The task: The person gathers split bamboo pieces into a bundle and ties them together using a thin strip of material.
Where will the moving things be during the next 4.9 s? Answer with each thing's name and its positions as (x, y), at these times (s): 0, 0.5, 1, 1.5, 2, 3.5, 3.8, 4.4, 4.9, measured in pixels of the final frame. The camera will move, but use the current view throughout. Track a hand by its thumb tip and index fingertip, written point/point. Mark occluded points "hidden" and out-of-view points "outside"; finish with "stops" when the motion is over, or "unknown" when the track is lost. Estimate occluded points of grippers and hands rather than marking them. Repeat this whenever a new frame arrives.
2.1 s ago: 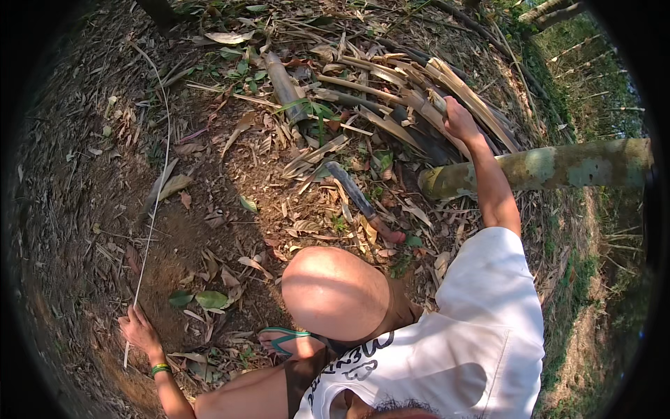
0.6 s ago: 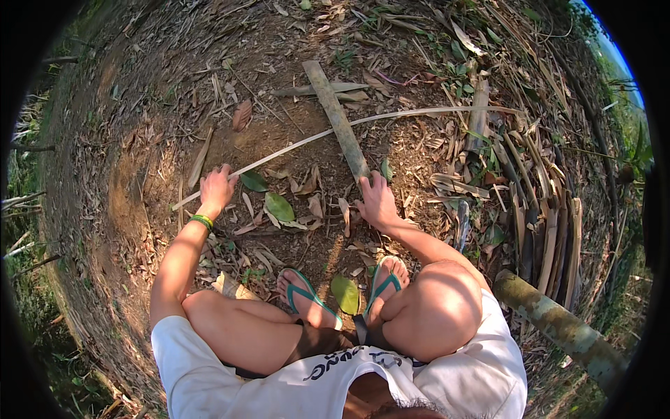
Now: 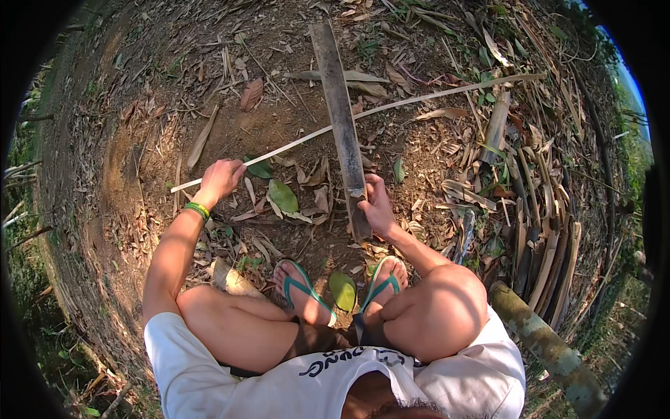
long thin bamboo strip: (327, 129) (355, 115) (373, 112) (365, 113) (350, 121) (372, 111) stops
weathered grey bamboo slat: (341, 128) (337, 151) (337, 151) (337, 151) (337, 151) (334, 136) (331, 131) (329, 126) (336, 133)
long wide tan bamboo split: hidden hidden (548, 255) (566, 255) (553, 145) (358, 140) (355, 132) (352, 134) (364, 157)
left hand: (244, 167)/(240, 167) (239, 166)/(238, 156) (233, 169)/(234, 147) (234, 175)/(237, 146) (240, 168)/(246, 156) (328, 189)/(321, 186) (331, 173)/(328, 171) (358, 174)/(322, 163) (367, 197)/(330, 191)
right hand: (358, 204)/(361, 177) (388, 195)/(393, 183) (535, 275)/(552, 268) (565, 249)/(581, 236) (620, 180)/(622, 168) (361, 229)/(370, 203) (366, 216)/(368, 187) (361, 230)/(368, 198) (550, 244)/(565, 246)

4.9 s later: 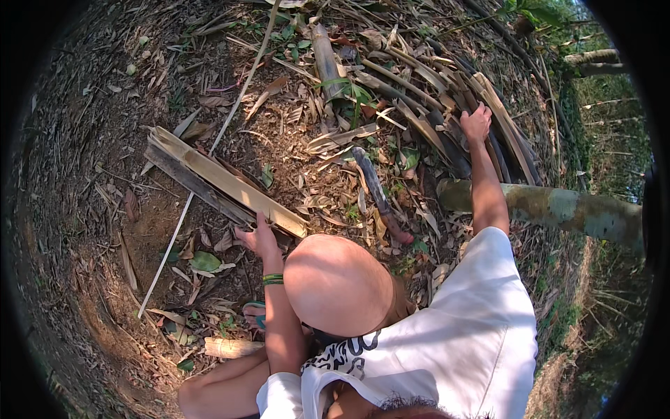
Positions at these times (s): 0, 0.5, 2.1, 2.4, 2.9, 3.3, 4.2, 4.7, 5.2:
long wide tan bamboo split: (230, 185) (230, 185) (208, 167) (209, 169) (219, 174) stops
pale flat bamboo slat: (473, 105) (451, 90) (194, 216) (196, 209) (182, 218) stops
pair of dark bamboo splits: hidden hidden hidden hidden (473, 134) (472, 124) (416, 39) (175, 170) (182, 196)
left hand: (261, 211)/(235, 228) (231, 221)/(207, 236) (252, 225)/(231, 220) (244, 226)/(226, 220) (231, 233)/(222, 231) (212, 232)/(206, 231) (212, 197)/(198, 191) (233, 180)/(207, 187) (204, 195)/(199, 202)
right hand: (465, 111)/(481, 102) (449, 95)/(451, 86) (255, 205)/(251, 175) (261, 199)/(256, 172) (450, 110)/(475, 98) (455, 117)/(474, 104) outside (84, 144)/(93, 101) (251, 233)/(233, 206)

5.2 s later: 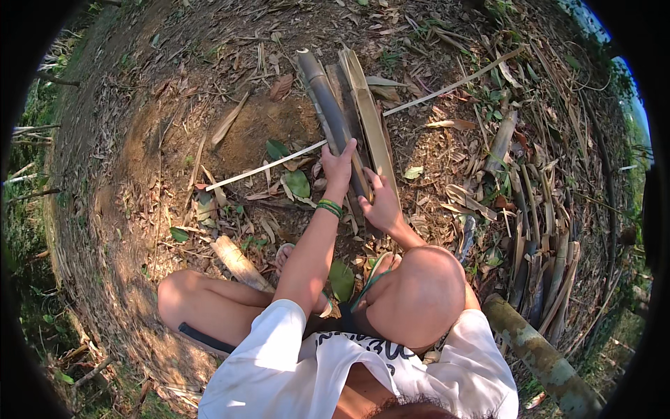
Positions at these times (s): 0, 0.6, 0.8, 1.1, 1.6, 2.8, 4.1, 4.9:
long thin bamboo strip: (388, 112) (388, 112) (388, 112) (388, 112) (387, 123) (391, 133) (427, 134) (427, 134)
pale flat bamboo slat: (329, 136) (329, 136) (328, 153) (328, 158) (328, 158) hidden hidden hidden
pair of dark bamboo splits: (335, 124) (349, 138) stops
grey-brown bamboo split: hidden hidden hidden hidden hidden (526, 246) (425, 121) (313, 150)
left hand: (354, 141)/(340, 141) (336, 166)/(311, 160) (342, 177)/(326, 170) (328, 173)/(317, 171) (268, 148)/(270, 151) (298, 149)/(279, 154) (430, 176)/(397, 116) (332, 160)/(299, 159)
right hand: (360, 201)/(367, 170) (383, 173)/(395, 162) (386, 176)/(390, 161) (384, 159)/(387, 150) (404, 122)/(400, 118) (529, 232)/(546, 229) outside (505, 236)/(515, 233)

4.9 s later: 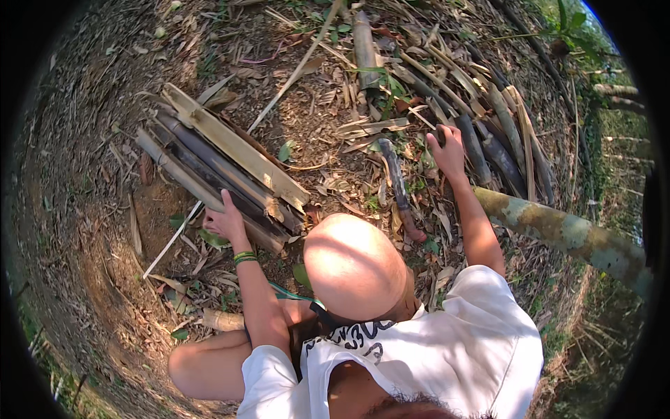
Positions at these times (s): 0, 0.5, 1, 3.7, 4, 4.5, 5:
grey-brown bamboo split: (207, 193) (210, 193) (174, 174) stops
dark round bamboo section: (440, 120) (463, 138) (343, 103) (223, 159) stops
tan pointed bamboo piece: hidden hidden hidden (169, 189) (218, 182) (210, 178) (220, 178)
long pale bamboo split: hidden hidden hidden outside (250, 125) (232, 154) (252, 149)
left hand: (227, 190)/(205, 207) (222, 192)/(199, 203) (225, 189)/(200, 200) (136, 163)/(147, 158) (192, 162)/(196, 166) (241, 154)/(212, 148) (233, 170)/(209, 163)
right hand: (432, 136)/(441, 126) (463, 155)/(476, 135) (314, 101)/(326, 78) unknown

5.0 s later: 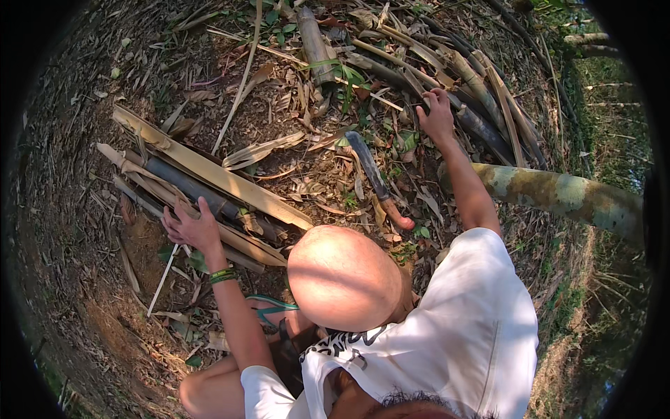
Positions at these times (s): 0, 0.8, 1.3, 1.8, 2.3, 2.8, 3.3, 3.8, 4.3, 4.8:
light grey bamboo piece: (421, 92) (368, 44) (140, 180) (170, 214) (163, 216) stops
wide bamboo half, dark outside and pale inside: (484, 132) (484, 132) (484, 132) (484, 132) (484, 132) (481, 126) (280, 46) (181, 191) (171, 175) (218, 138)
left hand: (203, 198)/(178, 196) (192, 204)/(170, 201) (203, 185)/(159, 195) (190, 212)/(168, 227) (186, 214)/(160, 228) (168, 218)/(142, 237) (255, 167)/(188, 153) (201, 180)/(178, 186) (207, 193)/(175, 193) (216, 197)/(188, 195)
right hand: (417, 107)/(424, 99) (399, 83)/(400, 64) (108, 145)/(108, 120) (375, 95)/(378, 97) (460, 126)/(463, 105) (459, 116)/(468, 90) outside (199, 193)/(189, 142) (222, 216)/(210, 188) (471, 95)/(482, 96)

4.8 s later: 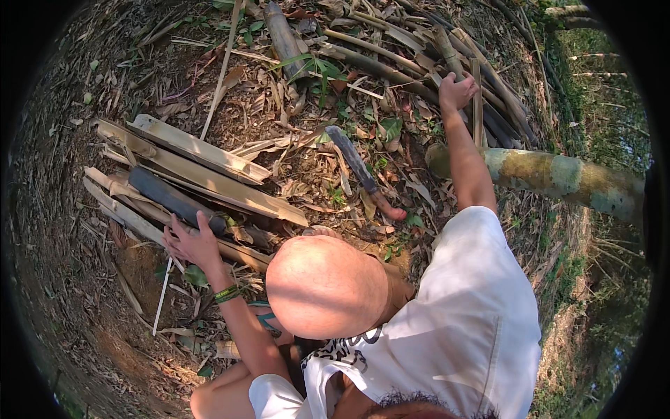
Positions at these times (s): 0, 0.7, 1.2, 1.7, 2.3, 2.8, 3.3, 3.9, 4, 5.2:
wide bamboo half, dark outside and pale inside: (201, 150) (201, 150) (201, 150) (201, 150) (201, 150) (181, 151) (187, 150) stops
mottled green bamboo piece: (452, 63) (431, 61) (242, 7) (140, 235) (163, 225) (169, 223) stops
narrow tan bamboo slat: (477, 105) (448, 79) (257, 103) (179, 222) (176, 188) (181, 193) stops
dark brown bamboo slat: hidden hidden hidden hidden hidden (448, 96) (455, 110) (76, 287) (73, 331) (187, 206)
left hand: (200, 212)/(172, 214) (188, 214)/(159, 221) (211, 180)/(183, 170) (156, 221)/(164, 214) (171, 210)/(169, 220) (184, 232)/(160, 233) (171, 235)/(152, 240) (279, 160)/(211, 127) (272, 157)/(206, 128) (203, 213)/(177, 204)
right hand: (452, 74)/(463, 75) (448, 94)/(459, 79) (274, 44)/(269, 4) (115, 182)/(130, 168) (154, 177)/(156, 150) (220, 149)/(216, 135) (429, 99)/(439, 87) unknown

